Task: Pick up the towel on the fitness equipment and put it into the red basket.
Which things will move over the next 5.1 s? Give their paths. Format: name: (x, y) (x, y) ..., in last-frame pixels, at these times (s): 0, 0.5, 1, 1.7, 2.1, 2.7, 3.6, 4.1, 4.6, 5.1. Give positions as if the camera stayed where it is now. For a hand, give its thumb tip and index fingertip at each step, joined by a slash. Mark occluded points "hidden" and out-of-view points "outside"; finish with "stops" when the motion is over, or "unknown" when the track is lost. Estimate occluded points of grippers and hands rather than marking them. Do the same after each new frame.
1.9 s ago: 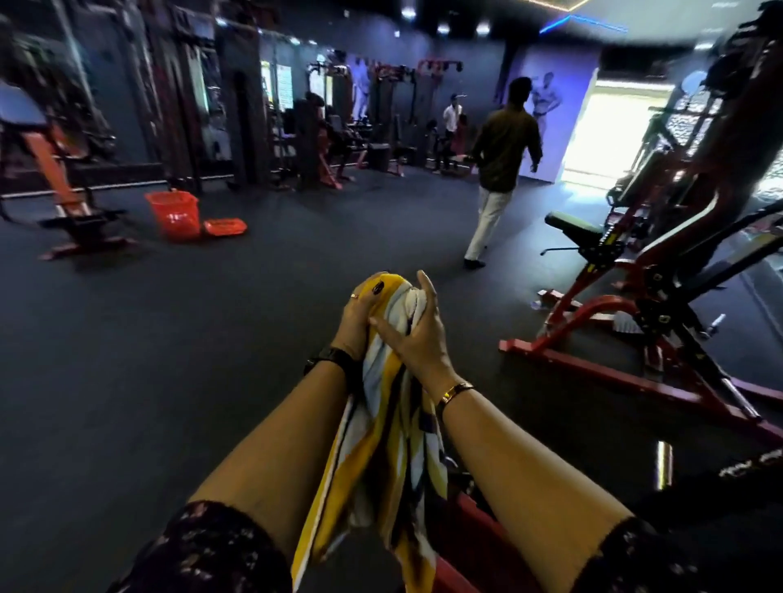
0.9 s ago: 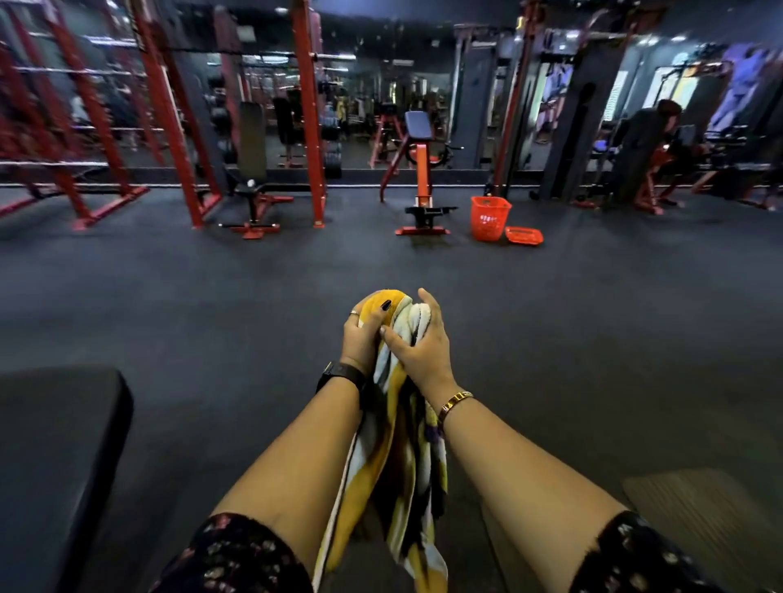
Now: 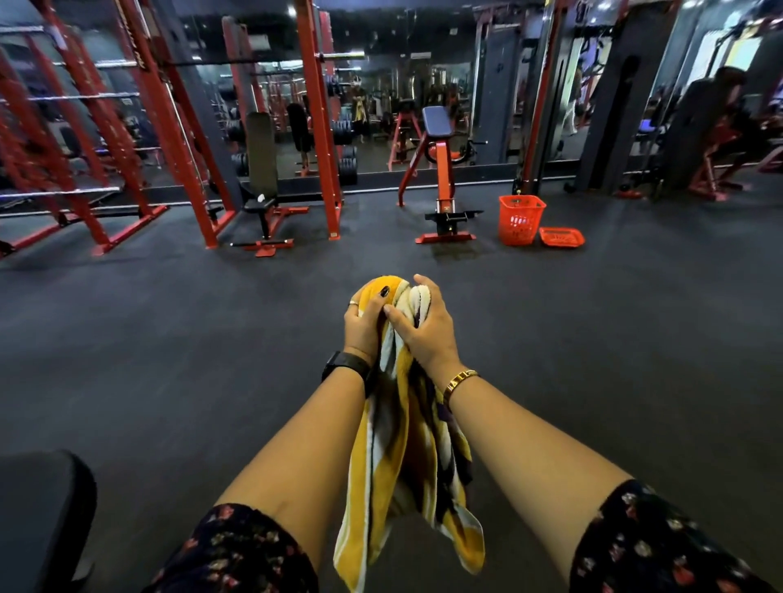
yellow and white striped towel: (401, 422) (412, 312) (410, 236) (468, 188) (484, 177) (507, 159) (518, 145) (529, 140) (540, 138) (538, 139)
left hand: (381, 294)/(380, 297) (396, 231)/(400, 236) (416, 176)/(419, 187) (474, 149)/(475, 151) (491, 148)/(491, 149) (516, 133)/(514, 133) (525, 121)/(524, 123) (535, 117)/(533, 121) (540, 120)/(537, 124) (535, 124)/(533, 127)
right hand: (386, 304)/(413, 275) (399, 231)/(421, 215) (424, 177)/(434, 179) (477, 145)/(486, 144) (493, 141)/(502, 142) (517, 131)/(523, 131) (527, 120)/(532, 118) (537, 118)/(542, 116) stops

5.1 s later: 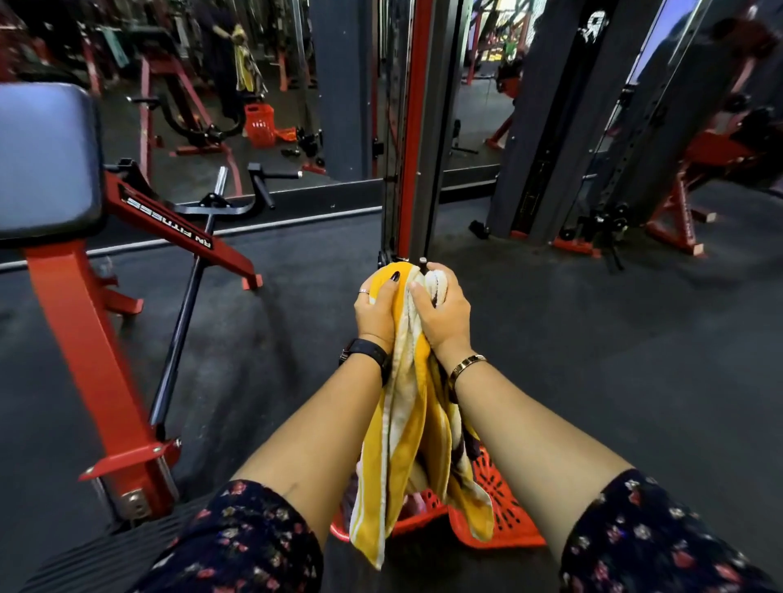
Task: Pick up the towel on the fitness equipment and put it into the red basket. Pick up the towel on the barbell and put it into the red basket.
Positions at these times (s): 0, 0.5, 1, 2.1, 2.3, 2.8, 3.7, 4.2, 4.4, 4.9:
yellow and white striped towel: (410, 410) (404, 356) (405, 340) (381, 433) (381, 454) (375, 457) (375, 457) (375, 457) (375, 457) hidden
left hand: (394, 280)/(387, 281) (385, 261)/(376, 263) (384, 284)/(375, 285) (368, 409)/(361, 409) (370, 426)/(355, 431) (365, 414)/(365, 417) (301, 251)/(298, 247) (52, 303)/(47, 296) outside unknown
right hand: (413, 283)/(427, 266) (403, 263)/(413, 253) (401, 283)/(409, 280) (381, 409)/(386, 409) (377, 420)/(389, 420) (390, 412)/(394, 405) (380, 256)/(378, 244) (208, 279)/(198, 258) outside unknown

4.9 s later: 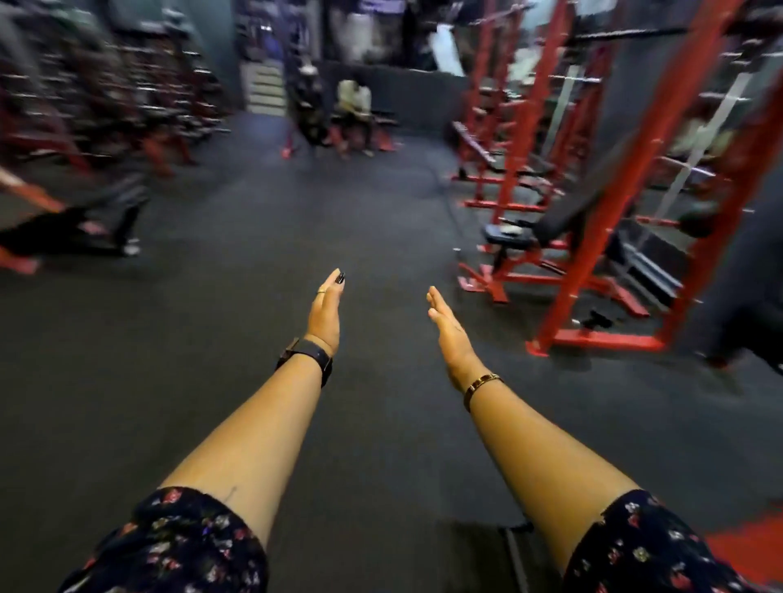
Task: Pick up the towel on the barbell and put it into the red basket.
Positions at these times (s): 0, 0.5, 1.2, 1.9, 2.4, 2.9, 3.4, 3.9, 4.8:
left hand: (328, 280)/(326, 268) (41, 250)/(40, 243) outside outside outside outside outside outside outside
right hand: (418, 314)/(418, 291) (180, 241)/(178, 227) (16, 189)/(11, 182) outside outside outside outside outside outside

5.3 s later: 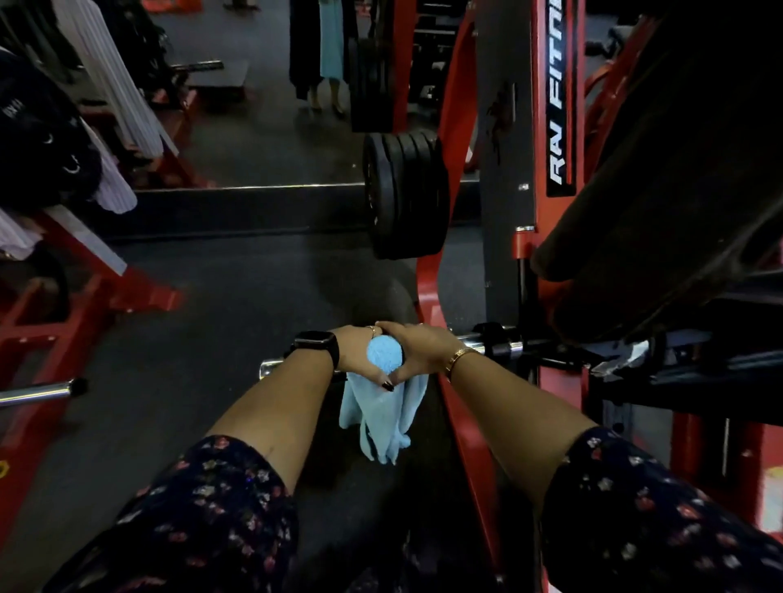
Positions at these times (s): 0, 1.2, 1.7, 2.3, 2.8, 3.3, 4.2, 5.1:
light blue towel: (384, 397) (419, 308) (489, 317) (544, 283) (528, 273) (473, 296) (299, 337) outside
dark brown towel: (667, 196) (667, 196) (667, 196) (667, 196) (734, 87) (615, 205) (380, 402) (59, 579)
left hand: (394, 385)/(387, 341) (463, 225)/(463, 176) (616, 225)/(619, 162) (643, 175)/(588, 147) (623, 159)/(575, 131) (539, 192)/(489, 165) (268, 272)/(216, 225) outside
right hand: (388, 384)/(378, 320) (466, 195)/(473, 181) (615, 158)/(617, 146) (714, 167)/outside (697, 183)/outside (571, 280)/(575, 243) (362, 327)/(408, 250) outside

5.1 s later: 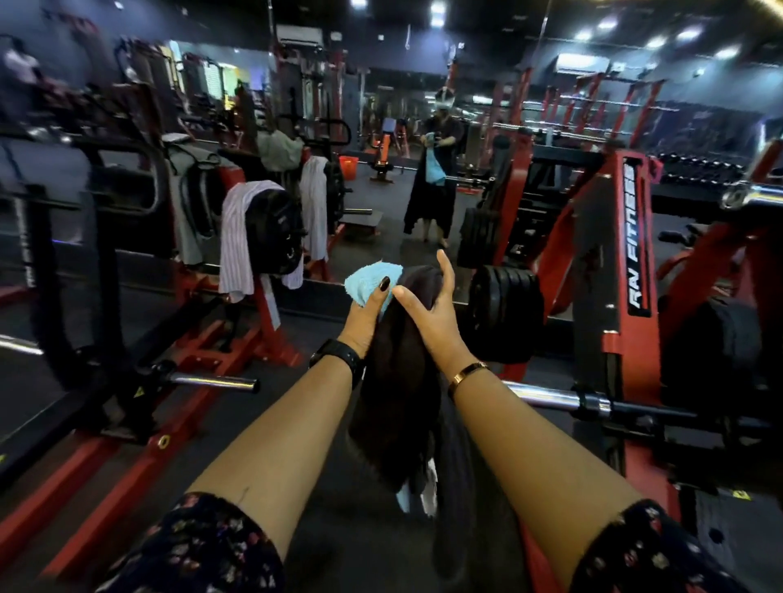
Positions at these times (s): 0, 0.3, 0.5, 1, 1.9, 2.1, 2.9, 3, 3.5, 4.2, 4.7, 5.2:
light blue towel: (369, 284) (305, 297) (256, 316) (68, 465) hidden hidden hidden hidden hidden hidden hidden hidden
dark brown towel: (398, 385) (332, 405) (299, 424) (232, 542) hidden hidden hidden hidden hidden hidden hidden hidden
left hand: (394, 279)/(394, 276) (333, 293)/(338, 294) (287, 317)/(289, 310) (127, 442)/(112, 428) unknown
right hand: (388, 296)/(431, 256) (321, 310)/(359, 268) (282, 329)/(313, 280) (128, 460)/(144, 364) unknown

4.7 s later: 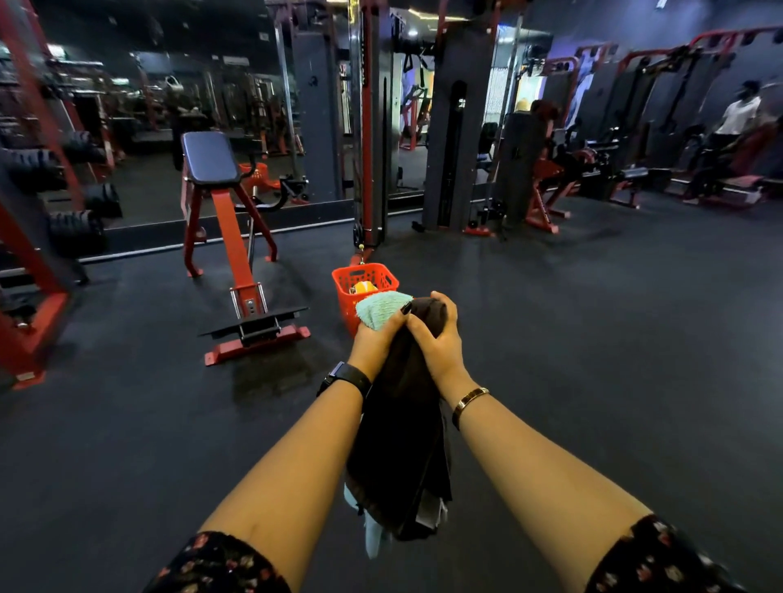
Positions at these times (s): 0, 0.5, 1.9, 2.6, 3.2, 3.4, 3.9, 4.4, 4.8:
light blue towel: (382, 309) (384, 224) (369, 154) (362, 160) (353, 207) (354, 228) (356, 269) (348, 290) (356, 280)
dark brown towel: (401, 422) (397, 285) (379, 181) (371, 181) (365, 219) (365, 238) (368, 277) (364, 295) (363, 276)
left hand: (406, 314)/(404, 305) (400, 236)/(398, 235) (376, 166)/(374, 169) (367, 171)/(364, 177) (360, 212)/(358, 219) (361, 231)/(358, 237) (362, 269)/(360, 274) (352, 288)/(351, 296) (351, 266)/(349, 271)
right hand: (405, 319)/(427, 295) (400, 235)/(413, 226) (377, 164)/(383, 161) (365, 176)/(369, 175) (360, 215)/(364, 215) (361, 234)/(365, 234) (363, 271)/(368, 273) (355, 285)/(362, 289) (357, 264)/(359, 266)

